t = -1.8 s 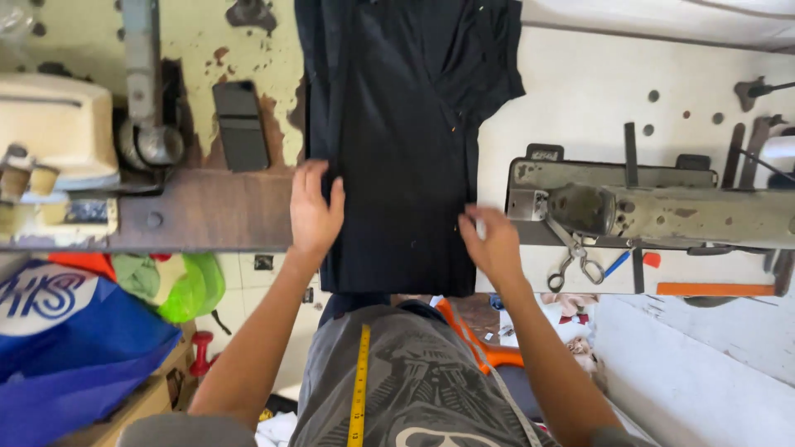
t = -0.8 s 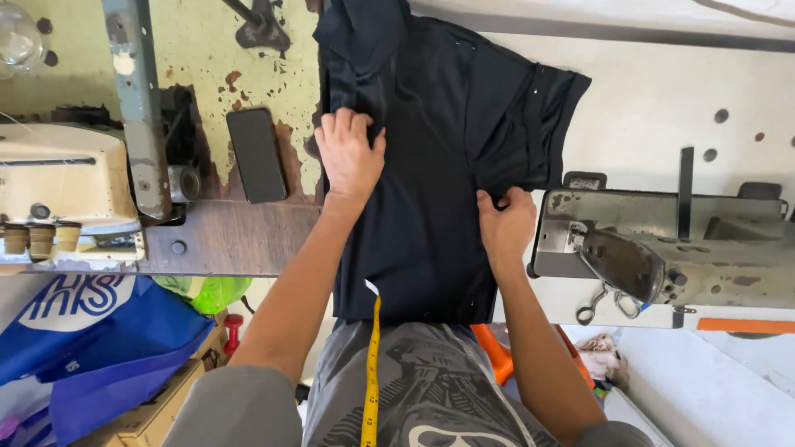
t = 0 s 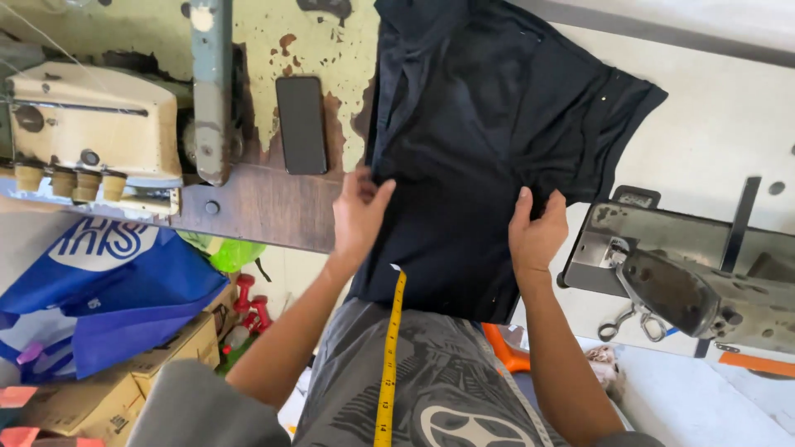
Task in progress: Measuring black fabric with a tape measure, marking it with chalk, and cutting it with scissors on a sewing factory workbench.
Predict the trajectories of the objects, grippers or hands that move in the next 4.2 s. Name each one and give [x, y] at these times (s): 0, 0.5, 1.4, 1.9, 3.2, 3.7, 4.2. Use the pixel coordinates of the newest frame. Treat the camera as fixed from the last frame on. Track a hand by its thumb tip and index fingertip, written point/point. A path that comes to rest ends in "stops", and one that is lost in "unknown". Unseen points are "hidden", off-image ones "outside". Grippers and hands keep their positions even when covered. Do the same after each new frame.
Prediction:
black pinned shirt: [460, 161] [454, 157] [503, 163] [480, 160] [466, 163] [491, 172] [515, 170]
left hand: [392, 185]/[370, 174] [392, 153]/[374, 151] [555, 211]/[570, 189] [529, 230]/[543, 199] [391, 162]/[382, 152] [550, 228]/[566, 199] [559, 237]/[574, 208]
right hand: [527, 190]/[542, 194] [526, 187]/[537, 205] [527, 245]/[542, 244] [525, 227]/[537, 225] [531, 221]/[536, 226] [530, 253]/[530, 253] [718, 346]/[734, 354]

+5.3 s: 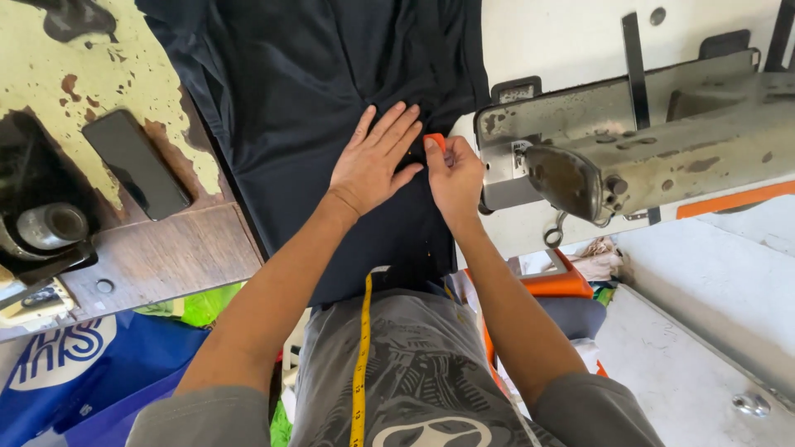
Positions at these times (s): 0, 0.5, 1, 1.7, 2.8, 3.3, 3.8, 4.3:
black pinned shirt: [335, 124] [335, 124] [331, 132] [337, 199] [343, 191] [343, 184] [334, 192] [340, 193]
red tailor's chalk: [435, 143] [436, 104] [471, 215] [445, 295] stops
left hand: [426, 165]/[423, 120] [417, 160]/[412, 110] [425, 139]/[421, 90] [317, 310]/[298, 302] [272, 213]/[242, 202] [290, 252]/[269, 242] [294, 295]/[281, 291] [266, 230]/[244, 219]
right hand: [431, 140]/[433, 153] [427, 98]/[435, 111] [469, 213]/[464, 216] [439, 296]/[446, 295] [444, 307]/[449, 303] stops

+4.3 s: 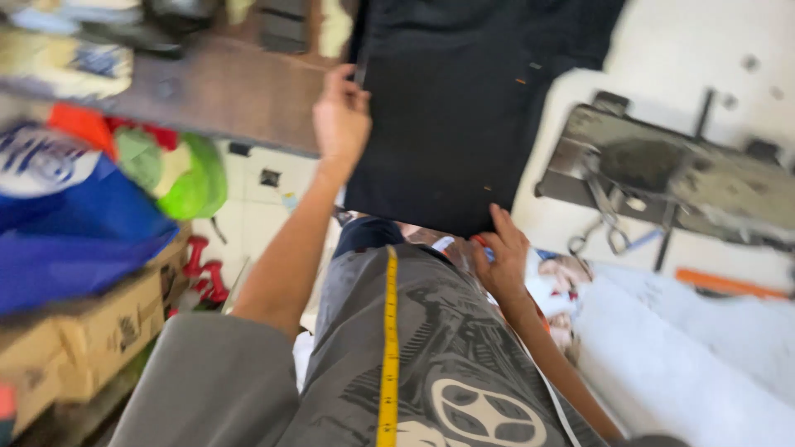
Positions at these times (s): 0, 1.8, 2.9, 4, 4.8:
black pinned shirt: [453, 87] hidden [470, 115] [458, 126] [479, 149]
red tailor's chalk: [479, 241] [496, 197] [563, 209] [563, 209] [586, 224]
right hand: [476, 243]/[478, 242] [509, 192]/[503, 190] [494, 215]/[504, 218] [492, 221]/[516, 206] [560, 218]/[579, 221]

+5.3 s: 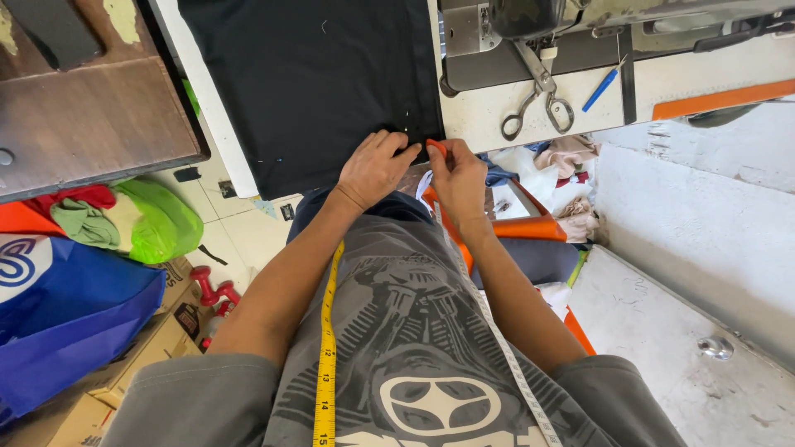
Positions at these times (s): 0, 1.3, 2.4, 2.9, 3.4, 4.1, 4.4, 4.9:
black pinned shirt: [317, 68] outside hidden [558, 380] [525, 289] stops
black plain shirt: hidden hidden outside outside outside [292, 4] [308, 21] [299, 2]
red tailor's chalk: [436, 148] [495, 104] stops
left hand: [411, 152]/[416, 151] [400, 150]/[397, 153] [228, 11]/[233, 7] [366, 101]/[350, 64] [337, 139]/[314, 90] outside outside outside
right hand: [429, 149]/[435, 151] [482, 123]/[490, 118] unknown

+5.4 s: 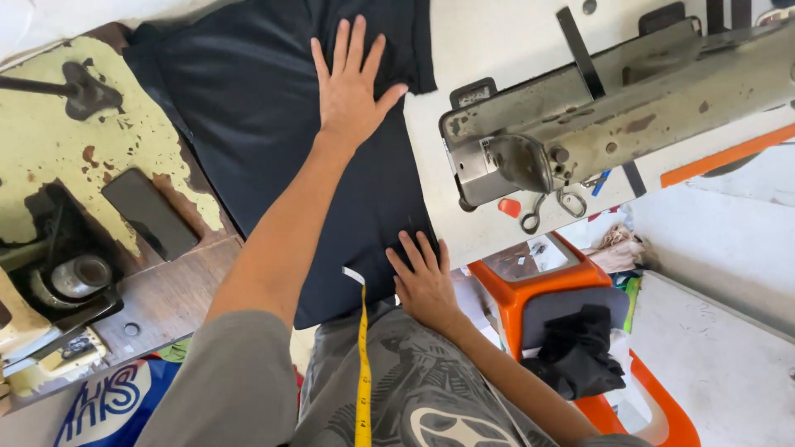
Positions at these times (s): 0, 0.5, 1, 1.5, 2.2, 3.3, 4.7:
black plain shirt: [304, 143] [314, 144] [337, 174] [339, 196] [313, 196] [314, 192] [314, 184]
left hand: [406, 83]/[382, 34] [359, 212]/[334, 181] [364, 206]/[337, 177] [374, 200]/[350, 169] [447, 273]/[454, 259] [460, 292]/[458, 262] [390, 109]/[386, 106]
right hand: [396, 277]/[387, 251] [411, 289]/[399, 265] [483, 284]/[479, 280] [447, 292]/[451, 301] [453, 283]/[471, 274] [466, 271]/[464, 275] [465, 266]/[453, 250]

